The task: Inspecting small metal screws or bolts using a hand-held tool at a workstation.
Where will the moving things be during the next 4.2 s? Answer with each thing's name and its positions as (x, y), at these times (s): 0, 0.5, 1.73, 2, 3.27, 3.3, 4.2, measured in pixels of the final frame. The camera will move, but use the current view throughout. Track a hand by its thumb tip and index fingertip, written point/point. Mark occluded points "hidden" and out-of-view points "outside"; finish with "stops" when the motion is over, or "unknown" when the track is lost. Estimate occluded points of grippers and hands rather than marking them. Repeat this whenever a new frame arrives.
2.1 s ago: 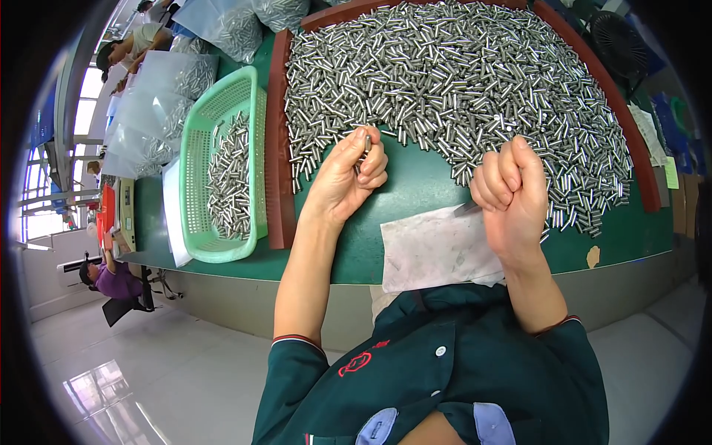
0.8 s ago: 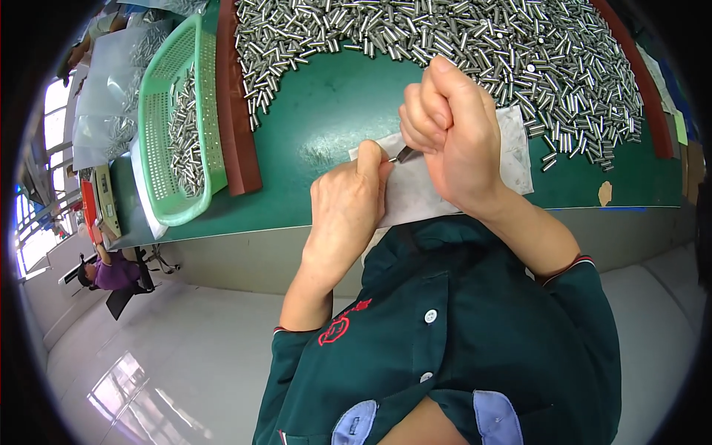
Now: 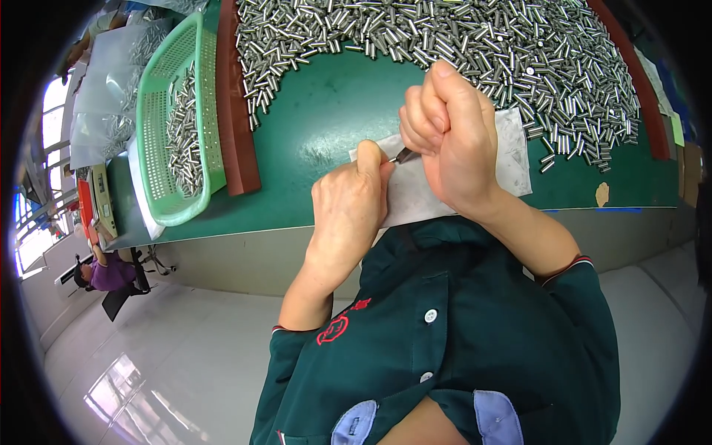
dark metal hand tool: (406, 155) (401, 155) (452, 121) (455, 113) hidden hidden hidden
right hand: (438, 67)/(445, 127) (420, 85)/(424, 144) (525, 46)/(518, 103) (535, 68)/(518, 124) (402, 164)/(442, 174) (401, 164)/(441, 175) (398, 153)/(434, 162)

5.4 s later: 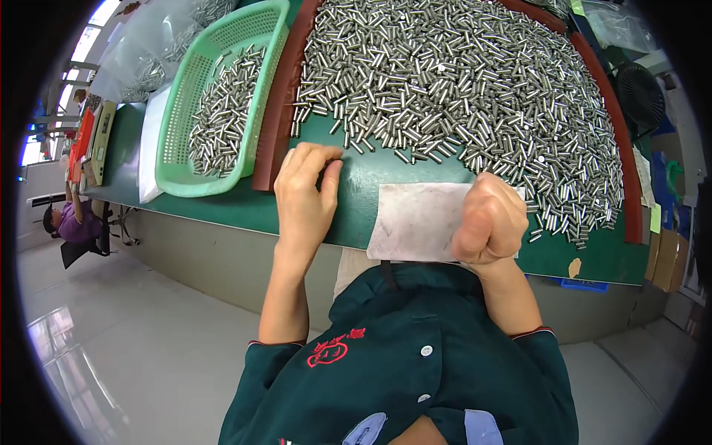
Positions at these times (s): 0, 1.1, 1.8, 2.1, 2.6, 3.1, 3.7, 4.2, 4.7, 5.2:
small steel pin: hidden (368, 157) (354, 151) (345, 147) hidden hidden hidden hidden hidden hidden
small steel pin: hidden hidden hidden hidden (328, 135) (350, 139) (344, 143) hidden hidden hidden
left hand: (334, 165)/(335, 153) (362, 160)/(366, 155) (347, 149)/(362, 146) (335, 140)/(357, 138) (323, 142)/(316, 143) (341, 141)/(351, 135) (331, 136)/(342, 136) (366, 149)/(347, 154) (360, 147)/(362, 148) (352, 142)/(363, 142)
right hand: (461, 208)/(471, 220) (476, 219)/(477, 226) (480, 215)/(479, 226) (486, 216)/(480, 225) unknown

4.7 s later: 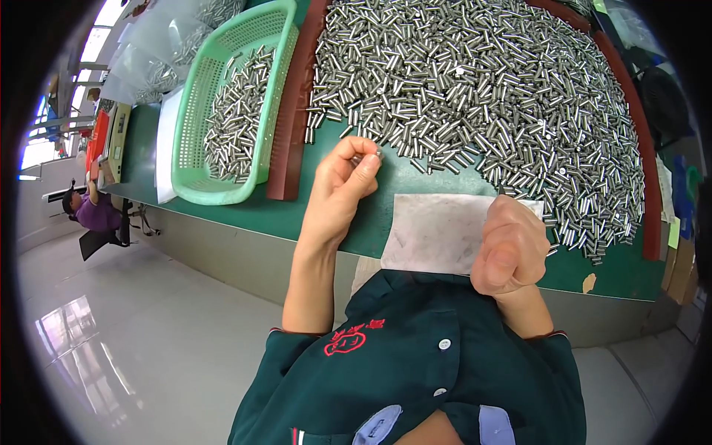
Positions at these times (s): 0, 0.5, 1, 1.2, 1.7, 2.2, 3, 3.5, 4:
dark metal hand tool: hidden hidden hidden hidden hidden hidden (473, 211) (454, 222) (453, 222)
small steel pin: hidden hidden (348, 126) (352, 124) (373, 142) (378, 147) (425, 219) stops
left hand: (374, 157)/(376, 158) (366, 152)/(377, 151) (343, 132)/(335, 131) (344, 130)/(341, 133) (366, 146)/(372, 139) (373, 151)/(386, 143) (425, 224)/(416, 219) stops

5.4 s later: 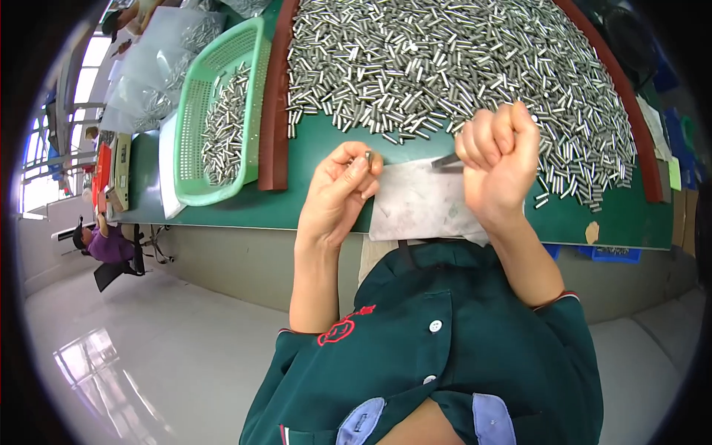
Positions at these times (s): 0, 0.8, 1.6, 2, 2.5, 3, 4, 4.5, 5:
dark metal hand tool: (446, 161) (448, 164) (449, 165) (439, 172) (422, 184) (421, 184) (438, 169) stops
small steel pin: hidden (394, 140) (377, 145) (407, 188) (407, 192) (407, 192) (359, 165) (360, 161) (349, 162)
left hand: (363, 160)/(372, 156) (380, 152)/(379, 147) (370, 148)/(376, 146) (397, 192)/(391, 191) (399, 198)/(393, 199) (399, 197)/(393, 197) (356, 168)/(364, 161) (354, 163)/(366, 153) (339, 156)/(356, 153)
right hand: (513, 105)/(506, 147) (513, 103)/(507, 145) (512, 105)/(504, 146) (493, 107)/(490, 153) (463, 118)/(460, 164) (463, 116)/(460, 163) (501, 106)/(496, 154) unknown

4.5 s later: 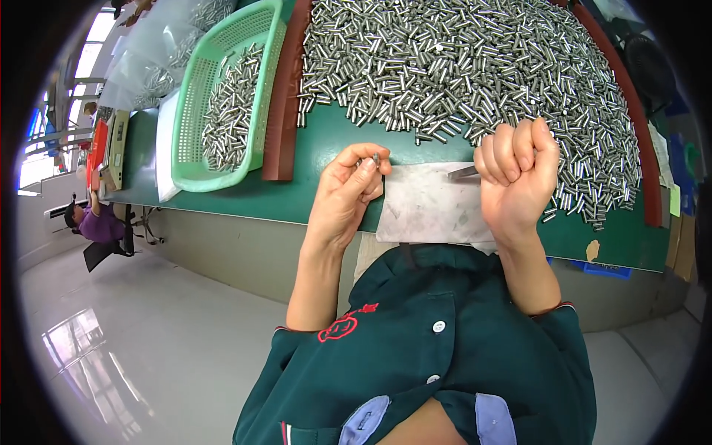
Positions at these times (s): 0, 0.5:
left hand: (369, 160)/(382, 152) (354, 152)/(372, 151)

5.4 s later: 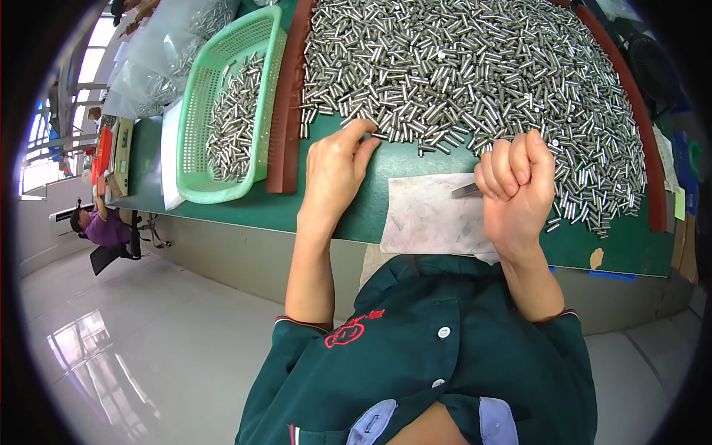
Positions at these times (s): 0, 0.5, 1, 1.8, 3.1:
small steel pin: (379, 136) (375, 144) (383, 147) (419, 200) (424, 203)
left hand: (370, 140)/(366, 134) (366, 146)/(372, 140) (372, 144)/(387, 140) (419, 204)/(412, 200) (414, 204)/(405, 204)

